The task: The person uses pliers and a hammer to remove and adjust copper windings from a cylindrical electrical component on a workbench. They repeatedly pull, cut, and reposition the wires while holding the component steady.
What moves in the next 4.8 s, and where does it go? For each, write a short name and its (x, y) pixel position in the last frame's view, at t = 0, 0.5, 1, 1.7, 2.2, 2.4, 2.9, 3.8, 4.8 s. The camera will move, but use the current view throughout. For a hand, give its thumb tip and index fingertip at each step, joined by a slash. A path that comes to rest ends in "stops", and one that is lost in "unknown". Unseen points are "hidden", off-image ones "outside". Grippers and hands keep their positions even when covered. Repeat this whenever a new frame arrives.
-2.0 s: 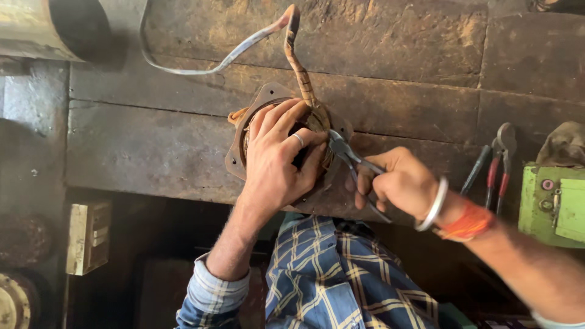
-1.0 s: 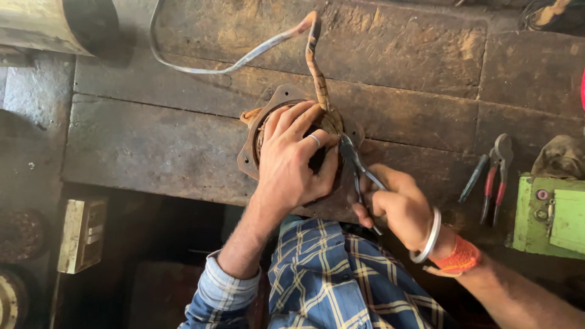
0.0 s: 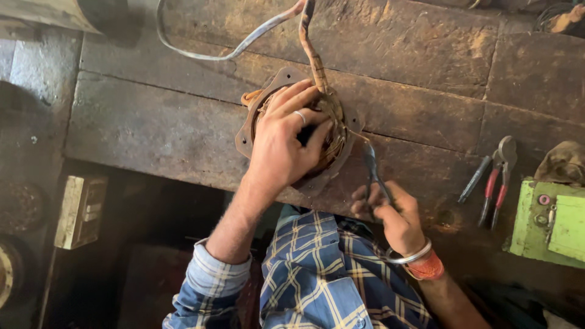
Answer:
metal motor stator with copper windings: (300, 130) (298, 135) (305, 137) (302, 133) (298, 136) (299, 134) (302, 138) (311, 137) (316, 143)
grey steel cutting pliers: (373, 172) (413, 171) (393, 168) (375, 219) (375, 219) (375, 219) (394, 172) stops
grey power cable with taped end: (294, 11) (294, 11) (294, 11) (461, 17) (426, 32) (378, 17) (364, 23) (426, 23) (348, 80)
left hand: (327, 126)/(325, 116) (315, 127)/(307, 115) (325, 129)/(317, 117) (319, 112)/(305, 107) (338, 170)/(334, 151) (338, 165)/(332, 152) (344, 159)/(318, 146) (352, 144)/(334, 123) (339, 156)/(333, 154)
right hand: (380, 208)/(373, 202) (424, 223)/(399, 188) (390, 183)/(398, 174) (375, 84)/(361, 99) (344, 102)/(345, 118) (334, 85)/(323, 86) (391, 189)/(405, 178) (389, 191)/(395, 177) (389, 190)/(399, 177)

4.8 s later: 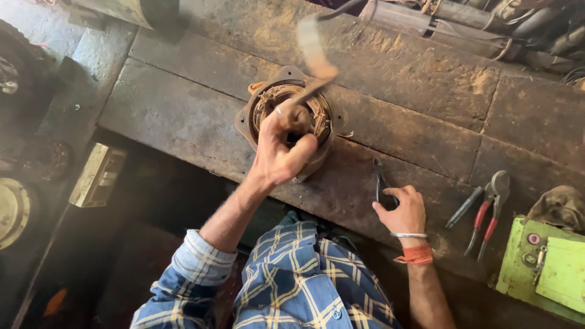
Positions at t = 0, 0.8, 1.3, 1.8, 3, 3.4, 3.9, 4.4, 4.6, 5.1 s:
grey steel cutting pliers: (381, 182) (369, 178) (369, 178) (369, 178) (323, 82) (349, 126) (347, 118) (349, 122) stops
grey power cable with taped end: (322, 69) (233, 85) (229, 91) (228, 81) (250, 92) (263, 62) (233, 92) (227, 99) (224, 102) (208, 107)
left hand: (310, 135)/(304, 133) (281, 116)/(295, 130) (280, 121)/(290, 133) (280, 118)/(305, 112) (301, 138)/(302, 101) (308, 122)/(292, 87) (305, 131)/(294, 119) (305, 138)/(293, 136) (305, 140)/(293, 136) (303, 145)/(289, 138)
right hand: (375, 202)/(386, 192) (325, 121)/(309, 113) (289, 75)/(288, 63) (392, 118)/(401, 117) (352, 89)/(347, 86) (386, 138)/(372, 132) (372, 125)/(375, 113) (368, 143)/(365, 138) (364, 145)/(362, 140) (354, 147)/(352, 136)

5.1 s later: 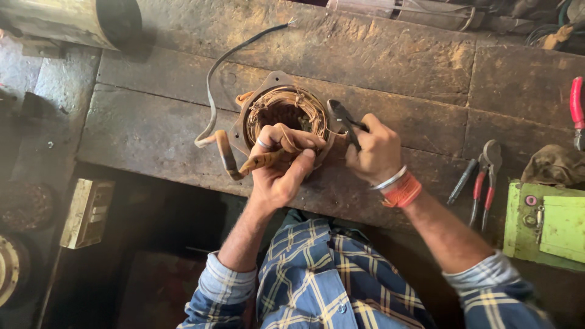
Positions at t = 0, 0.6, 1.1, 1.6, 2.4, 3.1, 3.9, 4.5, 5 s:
metal motor stator with copper windings: (286, 123) (292, 119) (291, 121) (292, 123) (292, 123) (292, 123) (292, 123) (313, 127) (305, 114)
grey steel cutting pliers: (348, 123) (360, 144) (355, 145) (333, 153) (320, 149) (405, 167) (405, 172) stops
grey power cable with taped end: (218, 137) (240, 100) (249, 103) (82, 103) outside (110, 187) (135, 105) stops
left hand: (309, 152)/(294, 148) (324, 139)/(316, 134) (331, 144)/(324, 139) (255, 134)/(262, 136) (110, 153)/(139, 153) (179, 164)/(185, 168) (152, 197)/(156, 198) (190, 203)/(197, 208) (208, 160)/(205, 169)
right hand: (355, 143)/(351, 132) (392, 157)/(384, 151) (386, 152)/(392, 153) (366, 155)/(366, 148) (356, 155)/(348, 147) (399, 174)/(409, 162) (252, 177)/(292, 136) (350, 99)/(358, 104) (331, 129)/(350, 114)

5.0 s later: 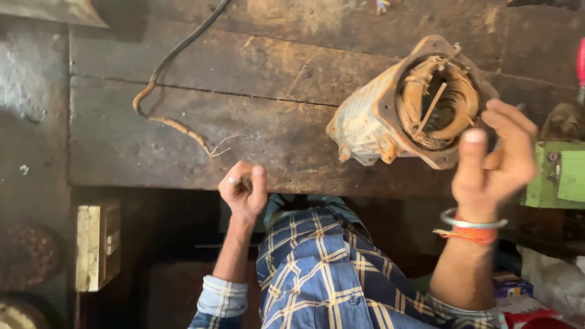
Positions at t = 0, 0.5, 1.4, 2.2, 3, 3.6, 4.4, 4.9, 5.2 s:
metal motor stator with copper windings: (416, 108) (420, 106) (427, 112) (426, 123) (431, 135) (443, 134) (425, 126) (430, 122) (431, 118)
grey steel cutting pliers: (447, 144) (447, 144) (447, 144) (447, 144) (447, 144) (447, 144) (459, 164) (446, 190) (463, 185)
left hand: (260, 165)/(257, 177) (445, 150)/(391, 85) (451, 147)/(427, 94) (429, 156)/(425, 85) (419, 160)/(409, 81) (434, 140)/(422, 97) (425, 148)/(417, 140) (421, 157)/(427, 140) (423, 165)/(431, 133)
right hand: (472, 128)/(488, 109) (452, 125)/(451, 107) (462, 96)/(439, 69) (451, 138)/(449, 102) (433, 154)/(439, 84) (455, 113)/(455, 104) (446, 193)/(447, 179) (471, 236)/(426, 211) (508, 239)/(433, 201)

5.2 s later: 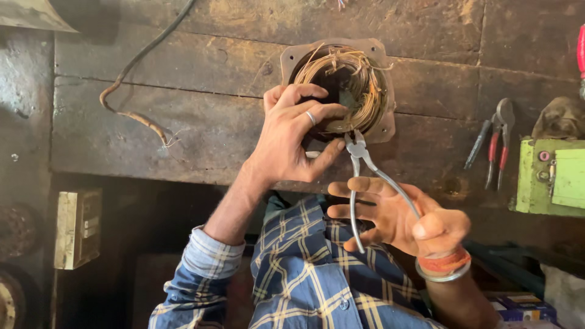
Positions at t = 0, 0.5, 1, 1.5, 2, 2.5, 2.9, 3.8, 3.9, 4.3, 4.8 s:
grey steel cutting pliers: (364, 166) (356, 137) (361, 147) (370, 169) (459, 195) (401, 200) (376, 154) (375, 161) (376, 163) (420, 198) (420, 163)
left hand: (341, 147)/(343, 111) (341, 145)/(343, 109) (342, 146)/(343, 116) (342, 147)/(345, 109) (349, 128)/(347, 122) (339, 139)/(348, 116) (337, 139)/(344, 117) (334, 146)/(350, 112) (335, 149)/(351, 110) (350, 136)/(348, 125) (349, 149)/(347, 123)
right hand: (422, 234)/(350, 187) (421, 217)/(359, 177) (389, 217)/(373, 199) (353, 207)/(343, 201) (435, 190)/(431, 200) (404, 258)/(344, 211) (412, 214)/(348, 183) (353, 203)/(360, 210) (354, 200)/(351, 201) (392, 259)/(347, 203) (420, 231)/(347, 179)

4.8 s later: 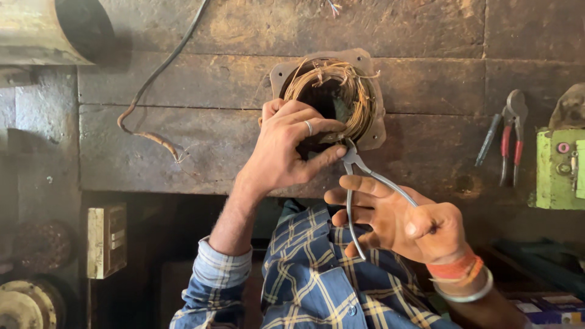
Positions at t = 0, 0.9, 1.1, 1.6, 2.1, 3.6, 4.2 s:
grey steel cutting pliers: (359, 172) (358, 154) (370, 168) (353, 177) (362, 179) (339, 180) (354, 199)
left hand: (343, 154)/(340, 130) (345, 164)/(341, 123) (344, 159)/(341, 125) (338, 135)/(339, 126) (340, 167)/(340, 134) (331, 161)/(344, 132) (329, 151)/(334, 141)
right hand: (417, 232)/(343, 184) (356, 195)/(355, 194) (372, 212)/(351, 193) (394, 236)/(339, 193) (408, 222)/(355, 192) (344, 186)/(337, 176) (388, 267)/(337, 213)

